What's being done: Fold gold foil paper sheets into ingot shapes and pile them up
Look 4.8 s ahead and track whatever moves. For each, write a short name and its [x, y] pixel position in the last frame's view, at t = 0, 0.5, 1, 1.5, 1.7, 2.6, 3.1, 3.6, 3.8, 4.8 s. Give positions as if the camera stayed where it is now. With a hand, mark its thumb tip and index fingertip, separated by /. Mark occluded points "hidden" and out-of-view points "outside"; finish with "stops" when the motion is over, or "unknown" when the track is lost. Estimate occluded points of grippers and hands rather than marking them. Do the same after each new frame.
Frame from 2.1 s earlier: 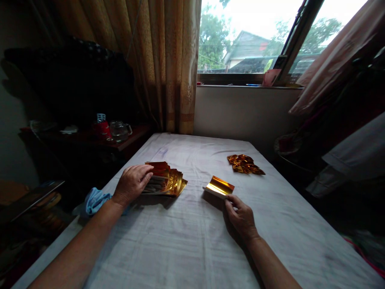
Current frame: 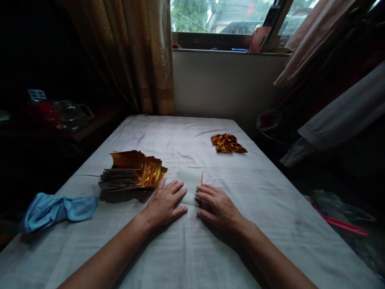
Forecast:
gold foil paper sheet: [189, 185] [190, 185] [190, 195] [190, 194] [188, 192] [189, 192] [189, 196] stops
left hand: [186, 209]/[188, 191] [185, 207]/[186, 189] [180, 195]/[182, 198] [191, 211]/[195, 197] [198, 222]/[198, 198] [196, 222]/[196, 198] [196, 229]/[198, 203] stops
right hand: [200, 208]/[195, 196] [200, 199]/[194, 200] [201, 201]/[198, 194] [199, 189]/[197, 190] [198, 187]/[196, 187] [199, 186]/[198, 184] [198, 191]/[199, 193] [199, 190]/[200, 195] [199, 190]/[199, 194] [200, 185]/[200, 189]

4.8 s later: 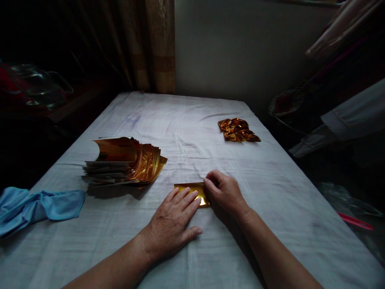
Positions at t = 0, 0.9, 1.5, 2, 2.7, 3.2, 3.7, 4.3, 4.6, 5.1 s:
gold foil paper sheet: [194, 193] [192, 190] [192, 192] [189, 195] [189, 194] [190, 197] [188, 196] [181, 195] [181, 196] [189, 197]
left hand: [201, 231]/[201, 201] [198, 229]/[198, 208] [194, 231]/[200, 209] [172, 231]/[180, 210] [170, 229]/[179, 209] [186, 234]/[184, 212] [181, 244]/[183, 209] [179, 230]/[182, 211] [180, 211]/[181, 190] [179, 210]/[180, 201]
right hand: [205, 180]/[205, 183] [205, 201]/[202, 197] [205, 203]/[201, 202] [204, 203]/[201, 202] [184, 235]/[180, 207] [200, 231]/[195, 207] [201, 231]/[195, 208] [182, 206]/[178, 190] [182, 208]/[177, 189] [203, 210]/[201, 197]

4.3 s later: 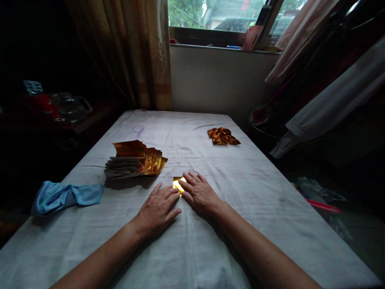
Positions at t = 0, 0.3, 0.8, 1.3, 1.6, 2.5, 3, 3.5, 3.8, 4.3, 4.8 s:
left hand: [179, 208]/[181, 196] [179, 196]/[180, 181] [179, 195]/[179, 189] [180, 191]/[178, 193] [177, 186]/[173, 191] [176, 184]/[171, 190] [176, 185]/[171, 190] [175, 185]/[171, 191] [177, 186]/[177, 188] [180, 192]/[188, 190] [180, 194]/[187, 189]
right hand: [181, 193]/[177, 182] [181, 194]/[177, 181] [198, 196]/[196, 186] [199, 189]/[198, 190] [200, 186]/[199, 189] [199, 184]/[200, 189] [199, 185]/[200, 189] [199, 185]/[201, 190] [198, 186]/[195, 186] [198, 189]/[192, 187] [188, 202]/[188, 185]

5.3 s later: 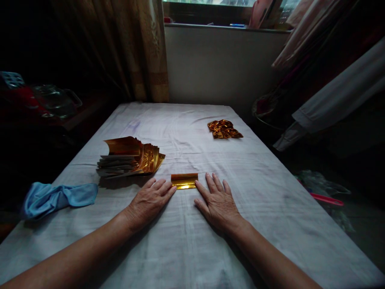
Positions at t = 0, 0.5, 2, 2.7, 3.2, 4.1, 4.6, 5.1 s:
left hand: [165, 192]/[174, 189] [200, 208]/[196, 186] [175, 208]/[179, 189] [172, 187]/[172, 188] [171, 186]/[170, 172] [171, 186]/[170, 185] [177, 195]/[181, 184] [178, 197]/[180, 185]
right hand: [194, 200]/[196, 182] [194, 200]/[195, 182] [193, 204]/[192, 186] [199, 184]/[197, 178] [201, 184]/[196, 176] [202, 182]/[200, 172] stops

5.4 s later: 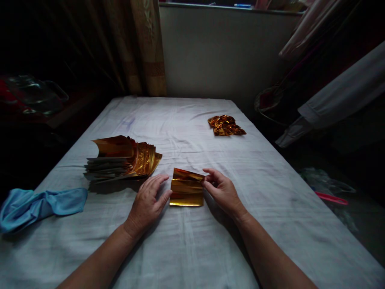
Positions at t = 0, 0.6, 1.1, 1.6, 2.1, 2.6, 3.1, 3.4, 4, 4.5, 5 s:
left hand: [169, 191]/[169, 178] [168, 187]/[167, 175] [167, 188]/[165, 172] [166, 188]/[167, 174] [164, 188]/[167, 189] [166, 190]/[172, 187] [167, 190]/[172, 189] [167, 190]/[172, 188] [169, 192]/[173, 187] [174, 200]/[175, 188] [175, 204]/[175, 189]
right hand: [204, 181]/[201, 171] [200, 185]/[197, 175] [200, 185]/[196, 176] [200, 186]/[195, 177] [198, 188]/[193, 177] [200, 185]/[197, 173] [199, 183]/[198, 169] [197, 187]/[194, 172] [196, 188]/[192, 178] [196, 187]/[193, 176] [199, 186]/[193, 184]

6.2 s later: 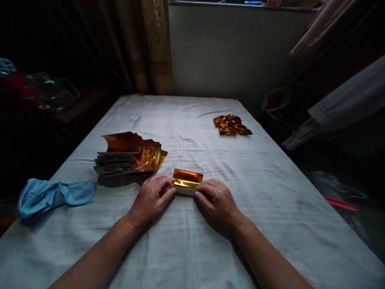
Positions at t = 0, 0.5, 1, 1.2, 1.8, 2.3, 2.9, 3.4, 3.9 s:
gold foil paper sheet: [187, 182] [187, 182] [187, 182] [187, 182] [187, 188] [186, 193] [178, 194] [178, 198] [191, 192]
left hand: [173, 189]/[172, 186] [172, 187]/[173, 183] [172, 187]/[173, 182] [172, 186]/[173, 183] [173, 188]/[175, 189] [170, 185]/[170, 176] [171, 181]/[170, 180] [174, 181]/[183, 164] [189, 179]/[200, 157]
right hand: [197, 192]/[196, 195] [196, 191]/[196, 194] [196, 190]/[195, 192] [196, 190]/[195, 191] [199, 185]/[200, 175] [199, 186]/[200, 187] [194, 196]/[192, 191] [202, 189]/[192, 175] [200, 192]/[198, 174]

